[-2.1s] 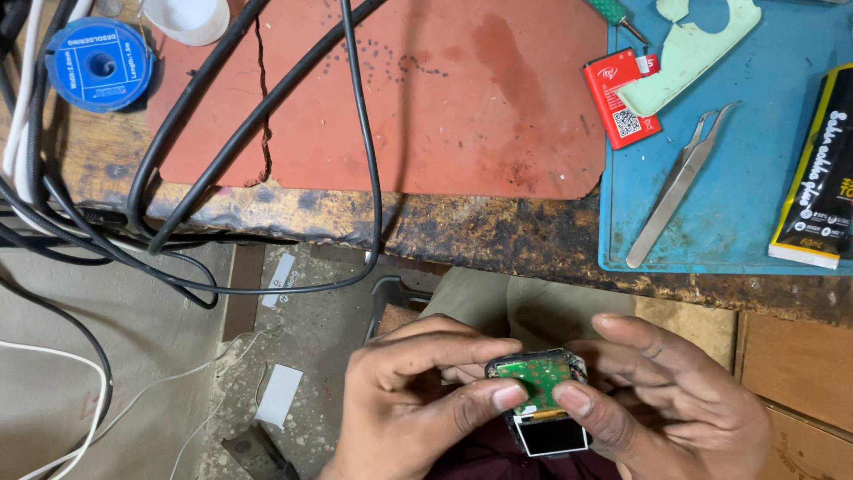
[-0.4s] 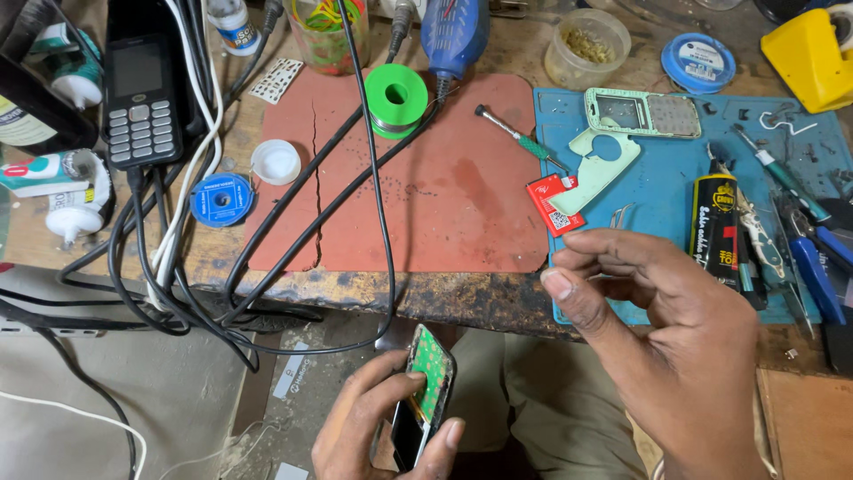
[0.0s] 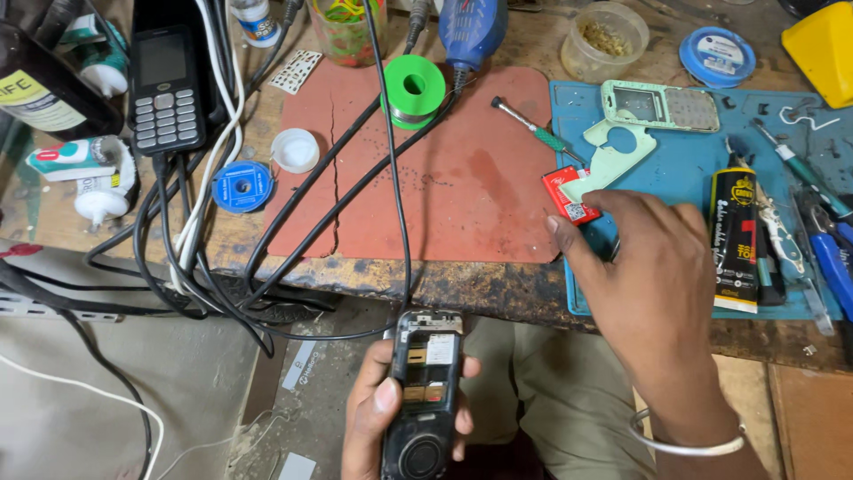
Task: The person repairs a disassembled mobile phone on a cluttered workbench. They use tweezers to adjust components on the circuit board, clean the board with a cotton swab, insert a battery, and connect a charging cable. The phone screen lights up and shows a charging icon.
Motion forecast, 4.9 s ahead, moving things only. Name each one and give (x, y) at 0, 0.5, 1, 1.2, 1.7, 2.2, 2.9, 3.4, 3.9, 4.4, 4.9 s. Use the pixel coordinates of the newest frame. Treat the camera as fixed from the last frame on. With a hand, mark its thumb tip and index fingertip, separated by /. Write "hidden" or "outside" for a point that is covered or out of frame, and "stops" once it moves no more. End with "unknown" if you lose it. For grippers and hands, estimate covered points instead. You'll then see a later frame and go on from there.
disassembled black phone with green circuit board: (425, 393) (445, 383) (477, 383) (480, 384) (483, 381) (489, 381) (487, 383) (517, 392) (497, 449) (534, 383) (384, 331)
red phone battery: (570, 197) (593, 246) (550, 361) (540, 380) (551, 386) (580, 381) (496, 382) (524, 406) hidden hidden hidden
left hand: (384, 385)/(421, 354) (405, 371)/(445, 348) (441, 372)/(472, 347) (452, 377)/(475, 348) (457, 383)/(474, 348) (465, 383)/(483, 351) (456, 401)/(477, 364) (495, 432)/(499, 391) (479, 463)/(512, 444) (505, 412)/(500, 393) (386, 339)/(375, 334)
right hand: (561, 225)/(594, 200) (624, 263)/(656, 214) (580, 396)/(576, 368) (544, 412)/(560, 382) (554, 438)/(566, 378) (592, 412)/(579, 372) (505, 418)/(508, 383) (520, 437)/(550, 319) (525, 447)/(508, 393) (544, 425)/(554, 367) (531, 416)/(550, 365)

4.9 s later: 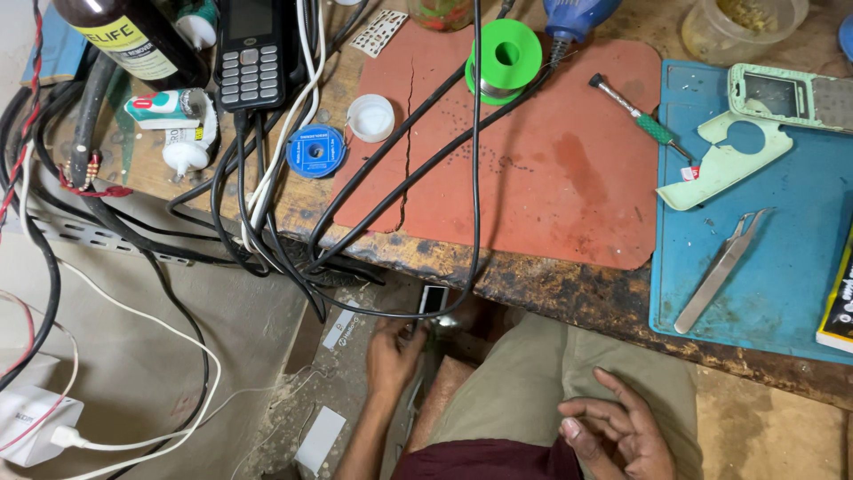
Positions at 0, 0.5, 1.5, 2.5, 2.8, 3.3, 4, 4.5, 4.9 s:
disassembled black phone with green circuit board: (429, 315) (447, 318) (442, 367) (460, 332) (466, 330) (476, 336) (417, 335) (504, 313) (560, 226)
white charging cable: (253, 233) (253, 233) (539, 469) outside outside outside outside (568, 468) (581, 396)
left hand: (431, 323)/(419, 316) (452, 303)/(448, 295) (459, 397)/(448, 358) (482, 360)/(459, 315) (487, 357)/(465, 315) (506, 364)/(478, 323) (430, 366)/(419, 326) (519, 347)/(501, 315) (564, 272)/(553, 234)
right hand: (573, 428)/(601, 378) (564, 413)/(577, 380) (545, 404)/(563, 378) (543, 434)/(562, 405) (551, 428)/(569, 399) (560, 425)/(580, 399) (525, 473)/(545, 433) (560, 373)/(568, 353) (524, 294)/(529, 267)

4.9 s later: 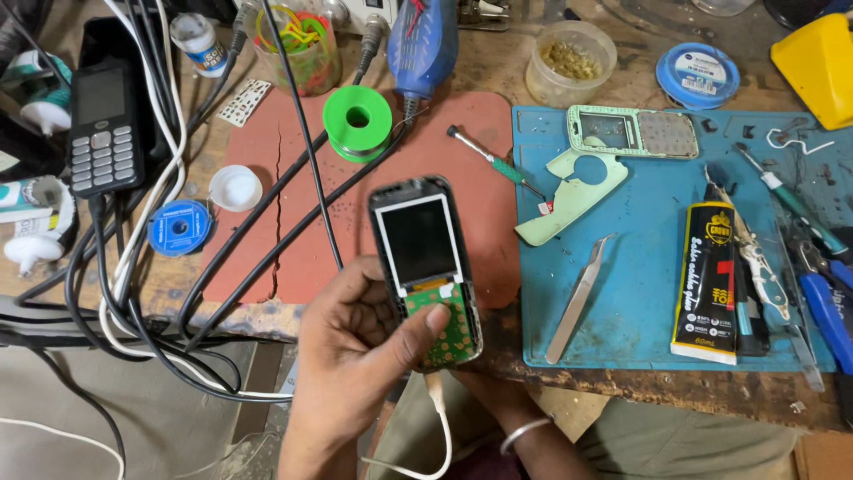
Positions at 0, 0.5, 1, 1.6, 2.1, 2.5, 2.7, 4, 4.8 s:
disassembled black phone with green circuit board: (425, 273) (439, 279) (441, 283) (439, 284) (435, 280) (429, 273) (429, 274) (395, 321) (401, 313)
white charging cable: (446, 447) (445, 431) (448, 437) (444, 442) (455, 444) (461, 442) (462, 441) (478, 460) (494, 454)
long perforated steel tweezers: (797, 333) (797, 333) (797, 333) (797, 333) (797, 333) (797, 333) (797, 333) (801, 351) (714, 382)
left hand: (432, 318)/(421, 281) (450, 325)/(439, 289) (449, 329)/(440, 295) (448, 325)/(436, 293) (446, 320)/(435, 287) (443, 315)/(433, 274) (442, 314)/(433, 271) (412, 351)/(404, 299) (415, 354)/(410, 298)
right hand: (445, 329)/(446, 301) (430, 300)/(432, 273) (423, 301)/(425, 273) (417, 301)/(417, 273) (399, 303)/(398, 277) (392, 305)/(391, 279) (386, 307)/(384, 282) (833, 397)/outside outside

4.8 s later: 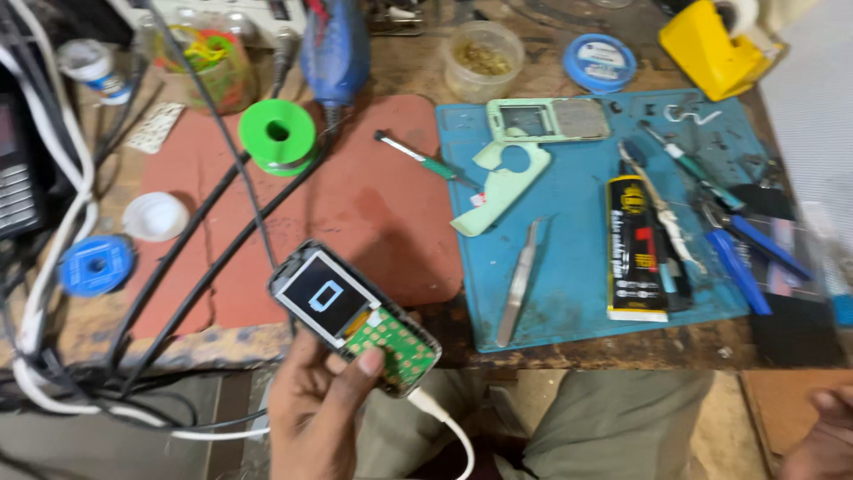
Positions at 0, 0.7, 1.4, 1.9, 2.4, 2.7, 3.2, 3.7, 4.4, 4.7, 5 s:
disassembled black phone with green circuit board: (355, 317) (397, 312) (401, 308) (405, 309) (404, 307) (399, 307) (369, 312) stops
white charging cable: (462, 440) (471, 423) (468, 442) (468, 447) (465, 446) (467, 446) (447, 427) (438, 427) stops
long perforated steel tweezers: (633, 333) (528, 379) (442, 394) (443, 391) (434, 386) (436, 388) (449, 388) (442, 370) (449, 369) (455, 366) (458, 370)
left hand: (373, 356)/(363, 301) (411, 345)/(404, 300) (416, 352)/(412, 306) (421, 352)/(413, 306) (421, 351)/(415, 305) (416, 347)/(407, 303) (394, 341)/(370, 302) (397, 340)/(370, 303) (399, 343)/(362, 304) stops
right hand: (802, 355)/(799, 345) (481, 361)/(486, 333) (465, 407)/(467, 391) (463, 406)/(464, 391) (463, 402)/(459, 386) (470, 404)/(469, 386) (474, 391)/(479, 370) (453, 364)/(466, 344) stops

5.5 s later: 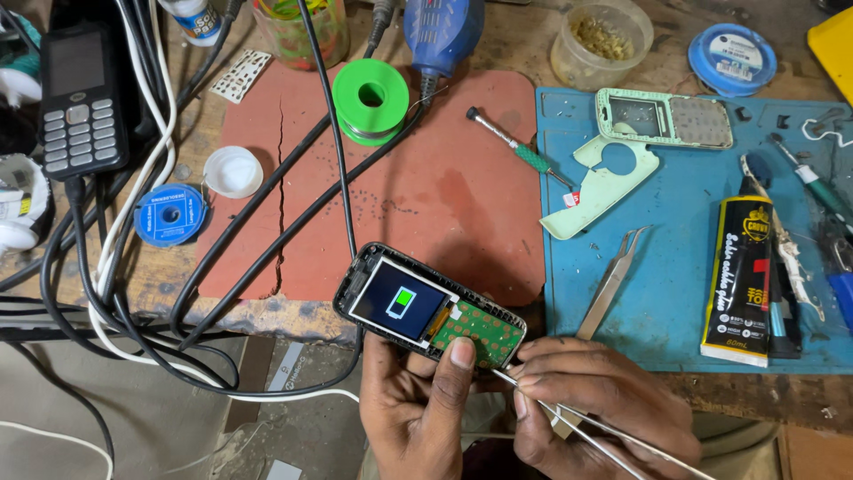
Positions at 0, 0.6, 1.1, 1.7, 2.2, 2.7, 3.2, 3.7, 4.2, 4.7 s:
white charging cable: (493, 436) (490, 436) (489, 435) (489, 437) (488, 435) (488, 444) (486, 443) (324, 397) stops

